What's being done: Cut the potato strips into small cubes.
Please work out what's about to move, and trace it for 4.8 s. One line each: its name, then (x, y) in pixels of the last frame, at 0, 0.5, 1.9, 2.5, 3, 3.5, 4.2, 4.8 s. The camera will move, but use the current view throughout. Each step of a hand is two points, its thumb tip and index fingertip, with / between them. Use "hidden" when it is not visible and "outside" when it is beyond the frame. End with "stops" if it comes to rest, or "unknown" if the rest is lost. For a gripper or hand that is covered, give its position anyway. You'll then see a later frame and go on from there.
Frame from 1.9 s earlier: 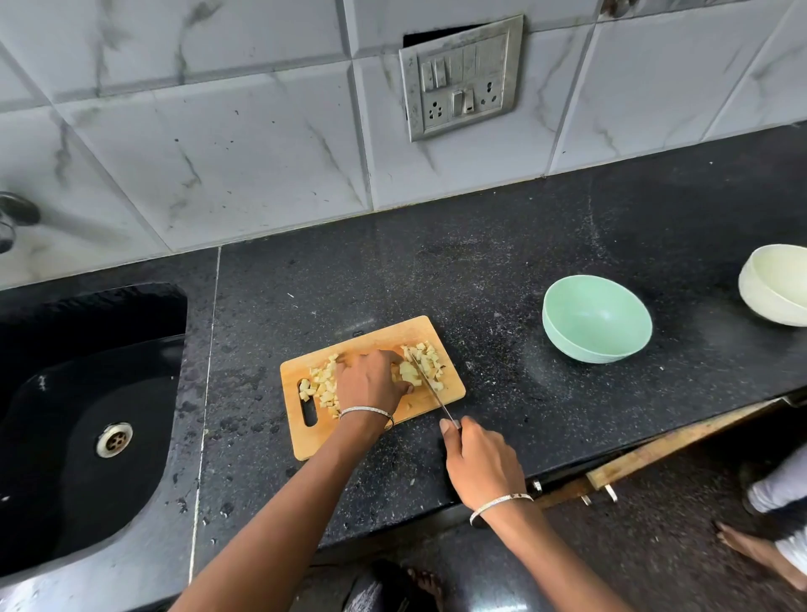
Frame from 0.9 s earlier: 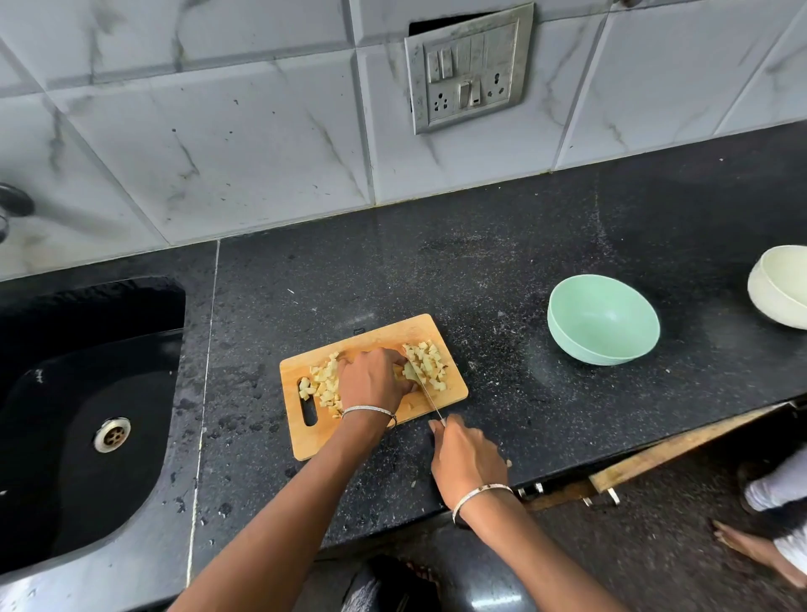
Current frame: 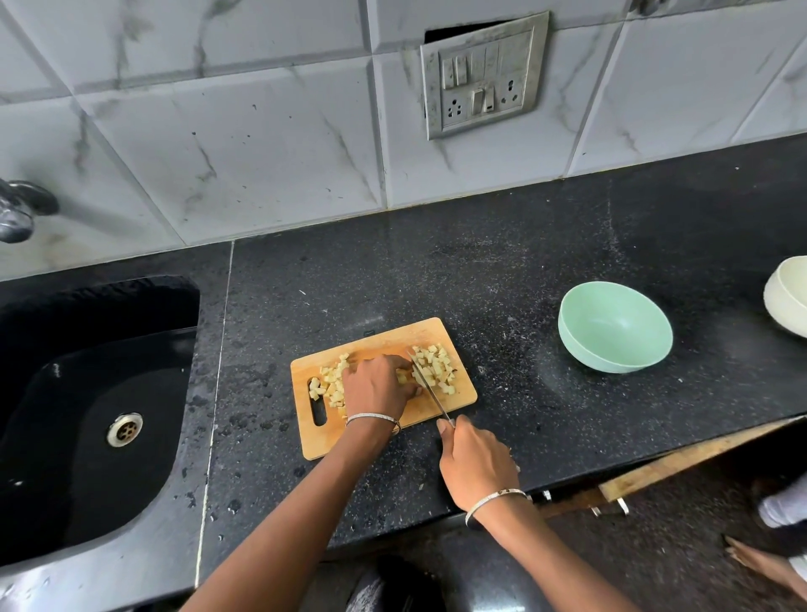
black-handled kitchen knife: (446, 415) (442, 416) (475, 411) (475, 397) (473, 411) (452, 413) (468, 334) (439, 330)
left hand: (417, 379)/(407, 358) (416, 375)/(408, 362) (422, 377)/(428, 369) (418, 363)/(424, 360) (429, 384)/(430, 376) (420, 380)/(419, 373) (416, 355)/(419, 360) (407, 341)/(415, 339)
right hand: (444, 416)/(453, 435) (439, 417)/(453, 427) (474, 416)/(483, 443) (467, 398)/(472, 421) (466, 412)/(476, 440) (423, 455)/(446, 449) (439, 372)/(451, 366) (428, 367)/(441, 359)

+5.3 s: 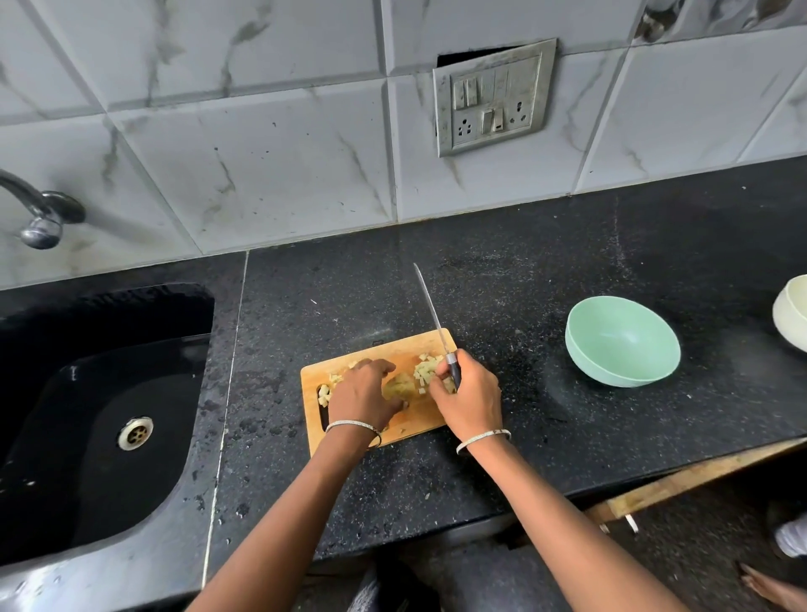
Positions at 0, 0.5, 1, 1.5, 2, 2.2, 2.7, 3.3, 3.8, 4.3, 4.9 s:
black-handled kitchen knife: (446, 350) (431, 416) (426, 420) (425, 423) (436, 430) (438, 429) (445, 427) (454, 426) (461, 424) (469, 422) (458, 437)
potato piece: (400, 386) (396, 389) (392, 389) (395, 387) (393, 389) (392, 390) (404, 404) (415, 390) (413, 389) (422, 392) (424, 394)
left hand: (404, 400)/(392, 365) (403, 396)/(394, 375) (399, 401)/(396, 385) (400, 399)/(395, 385) (400, 398)/(395, 380) (394, 400)/(392, 377) (413, 411)/(410, 392) (425, 398)/(420, 377) (426, 395)/(420, 372) (429, 400)/(418, 378) (431, 399)/(419, 375)
right hand: (434, 378)/(443, 378) (433, 420)/(440, 444) (423, 422)/(434, 431) (422, 426)/(436, 433) (438, 432)/(446, 459) (443, 427)/(442, 464) (446, 426)/(445, 454) (454, 427)/(458, 452) unknown

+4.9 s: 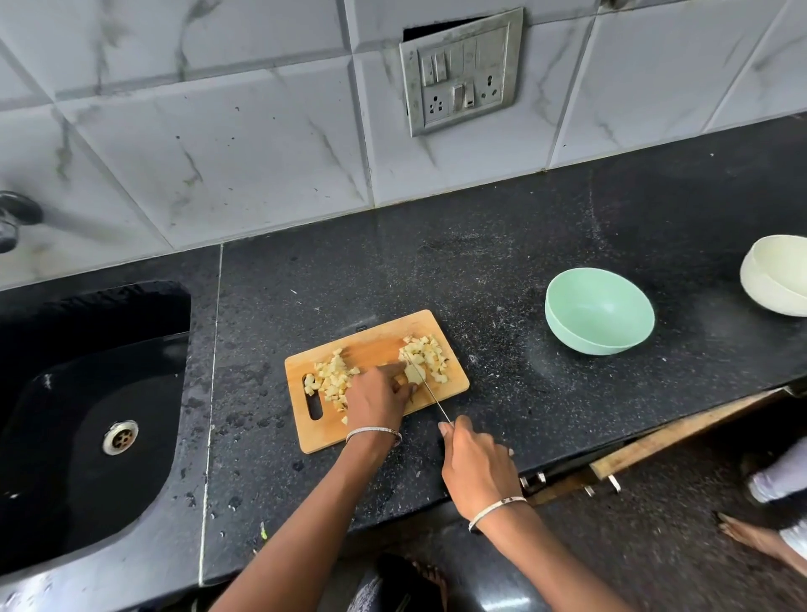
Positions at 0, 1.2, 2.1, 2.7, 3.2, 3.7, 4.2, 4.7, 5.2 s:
black-handled kitchen knife: (445, 415) (454, 414) (437, 413) (447, 412) (449, 403) (437, 432) (434, 429) (440, 428) (440, 437)
potato piece: (410, 376) (411, 374) (407, 376) (404, 373) (402, 376) (386, 377) stops
left hand: (417, 380)/(404, 358) (416, 379)/(407, 362) (408, 381)/(407, 366) (389, 376)/(397, 363) (403, 371)/(400, 370) (397, 393)/(398, 381) (395, 389)/(402, 385) (390, 388)/(395, 383) (393, 392)/(393, 386)
right hand: (445, 421)/(454, 433) (460, 417)/(466, 440) (436, 414)/(446, 430) (454, 414)/(460, 441) (455, 410)/(459, 437) (440, 438)/(449, 462) (435, 434)/(446, 447) (445, 433)/(450, 461) (442, 441)/(451, 470)

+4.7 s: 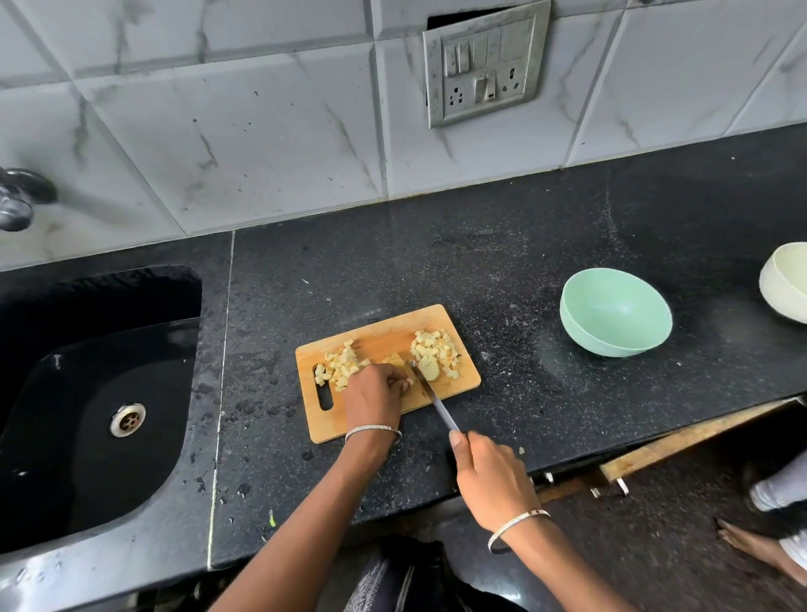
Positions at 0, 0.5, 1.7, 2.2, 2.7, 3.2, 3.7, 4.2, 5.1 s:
black-handled kitchen knife: (451, 424) (452, 433) (470, 432) (459, 419) (451, 404) (442, 405) (431, 395) (430, 398) (447, 414)
left hand: (402, 382)/(407, 377) (405, 385)/(405, 380) (418, 385)/(419, 383) (390, 366)/(384, 349) (402, 375)/(396, 351) (406, 377)/(400, 361) stops
right hand: (457, 429)/(461, 457) (454, 436)/(462, 466) (474, 435)/(485, 459) (464, 424)/(473, 453) (455, 410)/(464, 439) (444, 411)/(453, 435) (429, 397)/(438, 407) (429, 401)/(440, 410) (451, 417)/(460, 440)

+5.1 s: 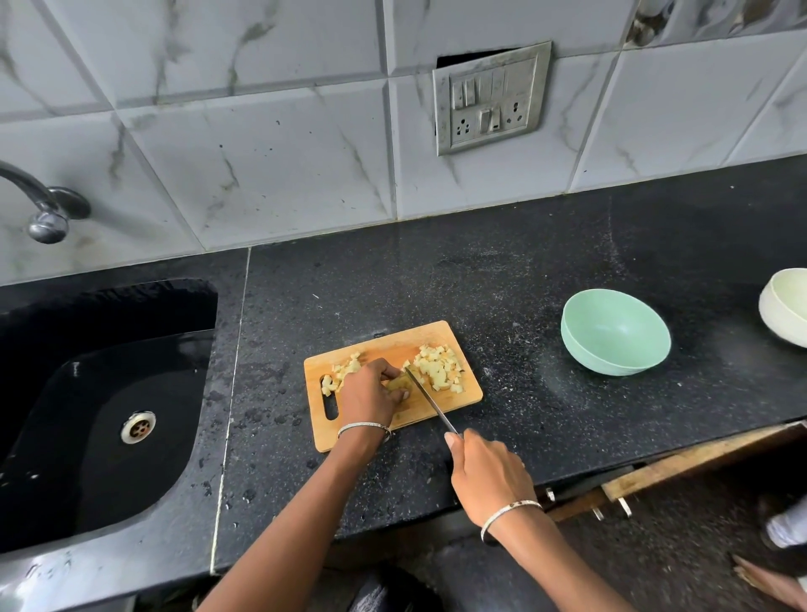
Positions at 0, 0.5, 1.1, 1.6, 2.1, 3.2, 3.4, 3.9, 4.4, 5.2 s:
black-handled kitchen knife: (449, 425) (458, 415) (465, 419) (457, 418) (453, 404) (451, 424) (443, 420) (446, 421) (443, 417) (443, 400)
potato piece: (396, 382) (407, 375) (406, 369) (401, 359) (414, 366) (415, 380) (413, 381) (413, 383) (412, 381) hidden
left hand: (406, 395)/(399, 376) (421, 384)/(403, 357) (416, 373)/(400, 357) (412, 363)/(394, 350) (420, 372)/(410, 355) (422, 386)/(410, 372) (420, 386)/(410, 373) (411, 389)/(408, 375) (414, 387)/(408, 375) (393, 355)/(399, 362)
right hand: (452, 428)/(462, 452) (463, 421)/(467, 452) (468, 425)/(475, 454) (458, 420)/(467, 447) (457, 408)/(462, 437) (450, 428)/(459, 444) (441, 422)/(453, 434) (449, 424)/(456, 450) (445, 421)/(452, 441) (444, 404)/(454, 420)

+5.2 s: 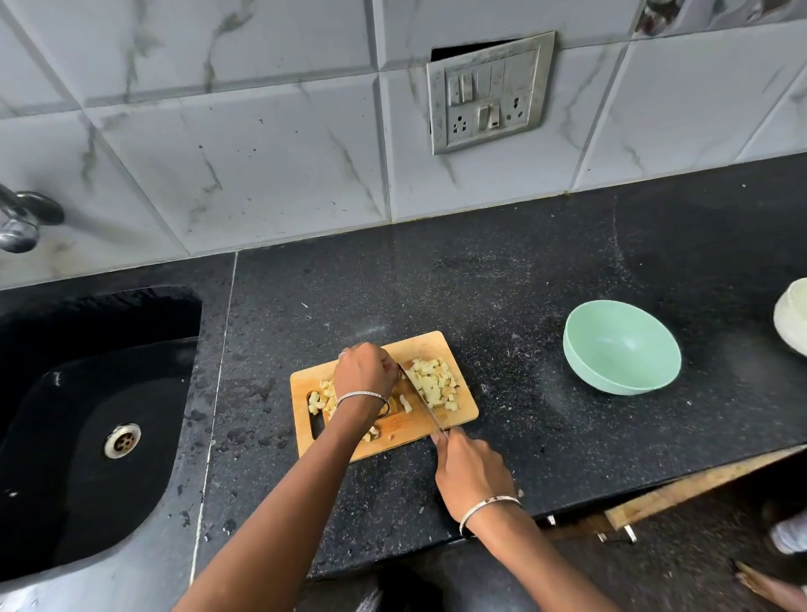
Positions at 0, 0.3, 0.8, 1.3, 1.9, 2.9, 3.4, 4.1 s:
black-handled kitchen knife: (436, 423) (434, 427) (445, 433) (428, 440) (428, 434) (416, 441) (428, 437) (438, 451)
potato piece: hidden hidden hidden (382, 398) (386, 400) (384, 399) (384, 401) (393, 384)
left hand: (385, 370)/(391, 378) (385, 373)/(389, 380) (381, 366)/(385, 372) (388, 410)/(376, 382) (394, 409)/(389, 390) (386, 412)/(388, 395) (385, 409)/(380, 393) (404, 391)/(397, 361)
right hand: (437, 429)/(448, 443) (434, 432)/(446, 441) (448, 428)/(453, 471) (428, 441)/(436, 467) (431, 441)/(442, 469) (414, 444)/(426, 460) (427, 433)/(435, 464) (441, 450)/(445, 492)

